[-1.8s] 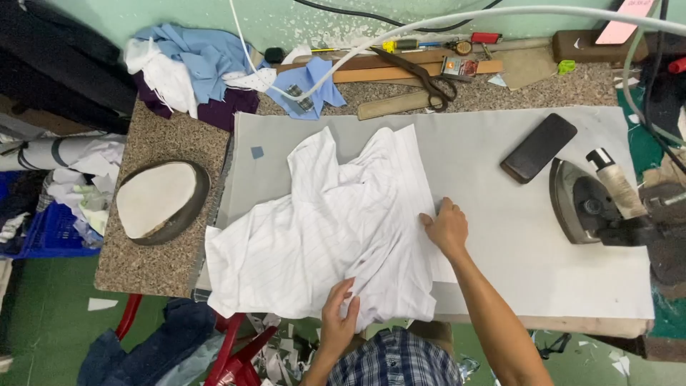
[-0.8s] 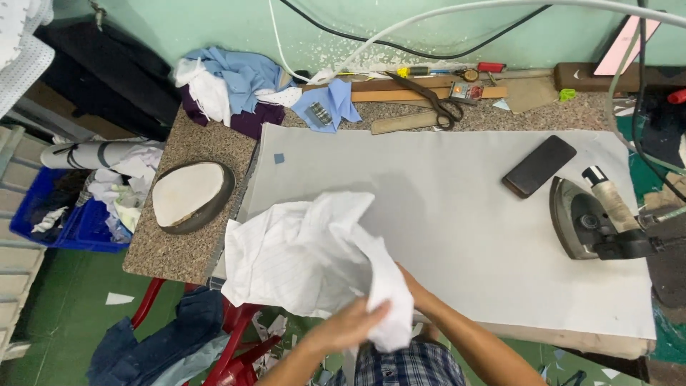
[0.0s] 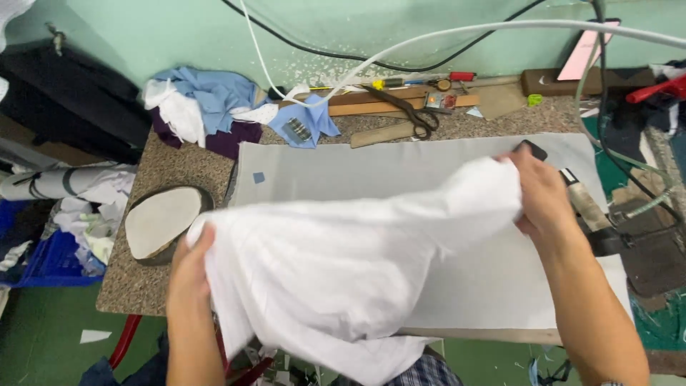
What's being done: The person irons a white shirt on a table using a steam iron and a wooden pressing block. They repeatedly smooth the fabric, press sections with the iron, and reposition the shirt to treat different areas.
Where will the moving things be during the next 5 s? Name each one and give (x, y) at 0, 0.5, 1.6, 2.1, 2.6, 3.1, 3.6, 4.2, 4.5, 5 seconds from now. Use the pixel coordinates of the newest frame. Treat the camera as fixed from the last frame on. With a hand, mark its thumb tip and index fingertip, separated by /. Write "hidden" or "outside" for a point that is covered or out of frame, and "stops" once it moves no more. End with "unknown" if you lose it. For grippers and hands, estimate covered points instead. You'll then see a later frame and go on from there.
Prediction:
white pinstriped shirt: (338, 268) (318, 100) (342, 178) (338, 176) (343, 145) (330, 188) (327, 192) (327, 192) (327, 192) (329, 164)
left hand: (210, 225)/(213, 225) (208, 201)/(212, 200) (268, 247)/(261, 232) (318, 265)/(319, 254) (275, 195)/(284, 184) (285, 285)/(295, 276) (401, 315)/(396, 287) (401, 282)/(394, 257) (405, 240)/(412, 231) (382, 216)/(365, 203)
right hand: (511, 145)/(494, 166) (591, 128)/(600, 108) (472, 268)/(462, 267) (481, 240)/(467, 233) (493, 192)/(483, 187) (446, 308)/(438, 299) (404, 316)/(402, 286) (431, 279)/(432, 259) (416, 246)/(411, 230) (398, 241)/(407, 221)

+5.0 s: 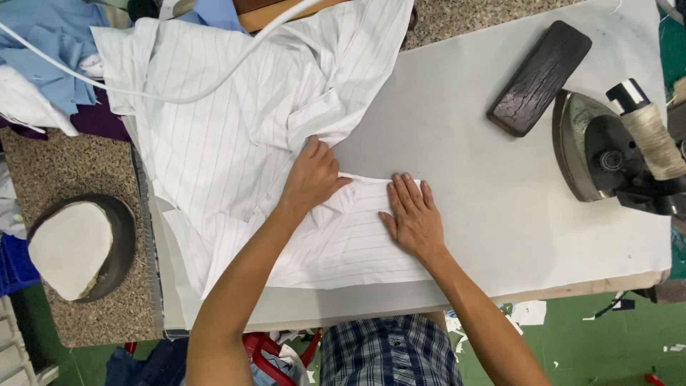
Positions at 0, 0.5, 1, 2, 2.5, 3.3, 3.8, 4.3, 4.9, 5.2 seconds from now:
white pinstriped shirt: (252, 150) (276, 170) stops
steam iron: (616, 153) (616, 153) (616, 153) (433, 274) (435, 258) (537, 214) (550, 172) (531, 181) (402, 186) (407, 183)
dark wooden pressing block: (539, 78) (539, 78) (539, 78) (539, 78) (541, 73) (438, 160) (402, 219) (416, 256) (405, 260) (405, 259)
left hand: (353, 182)/(327, 168) (400, 238)/(387, 199) (472, 281)/(452, 239) (396, 218)/(414, 189) (514, 156)/(535, 130) (441, 191)/(440, 153) (416, 235)/(401, 214) (432, 277)/(417, 252) (429, 266)/(406, 259) (426, 265)/(406, 258)
right hand: (379, 212)/(387, 184) (403, 212)/(407, 187) (659, 198)/(661, 158) (409, 265)/(437, 259) (416, 247)/(440, 248) (521, 195)/(556, 187) (570, 212)/(580, 179) (513, 169)/(526, 144) (383, 226)/(380, 194) (383, 221)/(383, 191)

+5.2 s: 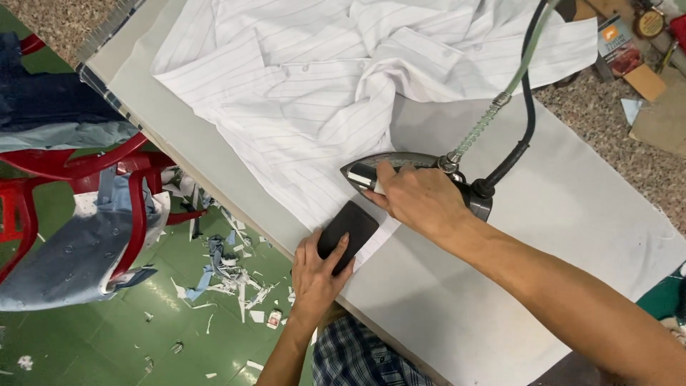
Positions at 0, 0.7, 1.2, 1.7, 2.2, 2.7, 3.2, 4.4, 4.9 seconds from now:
white pinstriped shirt: (327, 64) (327, 64) (327, 64) (327, 64) (327, 64) (327, 64) (327, 64) (327, 64) (348, 38)
steam iron: (413, 188) (523, 273) (519, 278) (371, 225) (320, 208) (394, 265) (482, 324) (519, 310) (519, 310)
dark wooden pressing block: (345, 236) (420, 189) (358, 219) (260, 255) (224, 250) (264, 228) (510, 201) (527, 211) (527, 211)
oval white-topped pressing pad: outside outside outside outside outside outside outside outside (30, 27)
left hand: (352, 256)/(347, 236) (418, 211)/(422, 183) (362, 241)/(358, 209) (286, 271)/(262, 249) (227, 258)/(219, 232) (276, 254)/(263, 225) (503, 232)/(511, 198) outside (35, 149)/(83, 95)
right hand: (366, 192)/(392, 173) (511, 277)/(551, 255) (523, 268)/(549, 249) (339, 219)/(365, 205) (294, 209)/(316, 197) (372, 268)/(394, 249) (484, 308)/(505, 316) (337, 284)/(345, 284) (351, 272)/(358, 267)

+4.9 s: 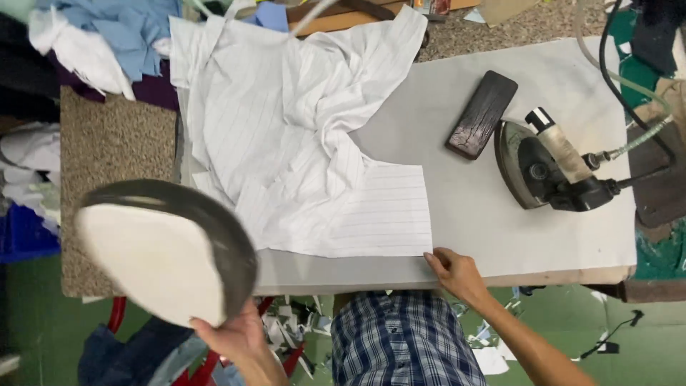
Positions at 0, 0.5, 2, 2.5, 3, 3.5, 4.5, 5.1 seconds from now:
white pinstriped shirt: (295, 134) (277, 125) (312, 141) (311, 142) (307, 141) (310, 140) (312, 147) (312, 147)
oval white-topped pressing pad: (164, 252) (337, 299) (364, 271) stops
left hand: (197, 323)/(192, 286) (283, 310)/(277, 294) (268, 250)/(267, 241) (378, 276)/(364, 236) (352, 273)/(337, 237) (380, 253)/(378, 240) (305, 262)/(269, 221) (321, 260)/(323, 241)
right hand: (427, 258)/(430, 253) (313, 179)/(329, 197) (488, 245)/(494, 258) (493, 239)/(494, 252) (484, 240)/(485, 255) (497, 224)/(499, 242) (373, 278)/(372, 246) (361, 280)/(359, 247)

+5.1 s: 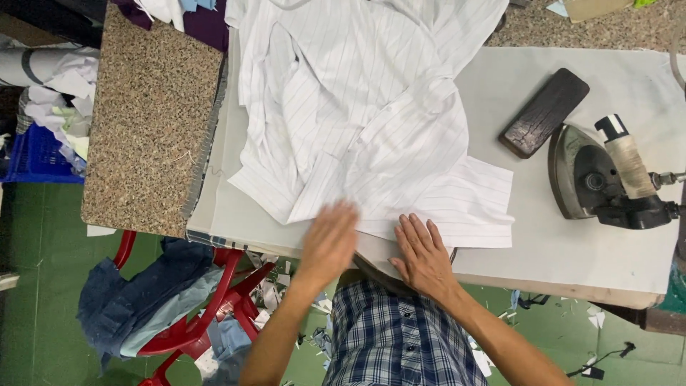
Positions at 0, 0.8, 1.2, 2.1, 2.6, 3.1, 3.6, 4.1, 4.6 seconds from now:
steam iron: (602, 178) (602, 178) (604, 193) (369, 220) (388, 229) (390, 225) (435, 247) (591, 232) (625, 188)
left hand: (355, 231)/(361, 212) (458, 265)/(439, 217) (421, 289)/(415, 260) (273, 217)/(268, 191) (344, 220)/(337, 181) (344, 224)/(314, 170) (345, 223)/(318, 170) (442, 233)/(411, 197) (410, 249)/(375, 216)
right hand: (389, 259)/(394, 225) (613, 217)/(639, 186) (594, 171)/(605, 165) (335, 233)/(353, 220) (357, 224)/(383, 218) (364, 217)/(389, 211) (417, 241)/(441, 232) (588, 214)/(610, 217) (622, 231)/(670, 195)

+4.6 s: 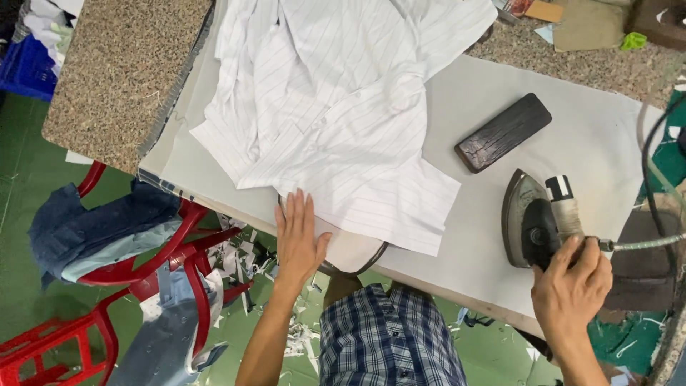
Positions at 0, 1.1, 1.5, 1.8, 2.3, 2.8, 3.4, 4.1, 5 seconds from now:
steam iron: (547, 223) (547, 229) (547, 229) (542, 227) (347, 223) (325, 206) (353, 223) (549, 247) (545, 251)
left hand: (331, 233)/(309, 196) (386, 220)/(379, 180) (365, 228)/(351, 188) (338, 216)/(334, 179) (302, 206)/(315, 157) (296, 205)/(304, 145) (297, 208)/(306, 152) (387, 254)/(388, 210) (205, 149)/(220, 129)
right hand: (536, 263)/(578, 237) (472, 264)/(486, 254) (551, 267)/(580, 236) (547, 212)/(555, 219) (323, 221)/(342, 200) (303, 202)/(325, 199) (330, 223)/(353, 221) (563, 219)/(587, 233) (403, 240)/(404, 224)

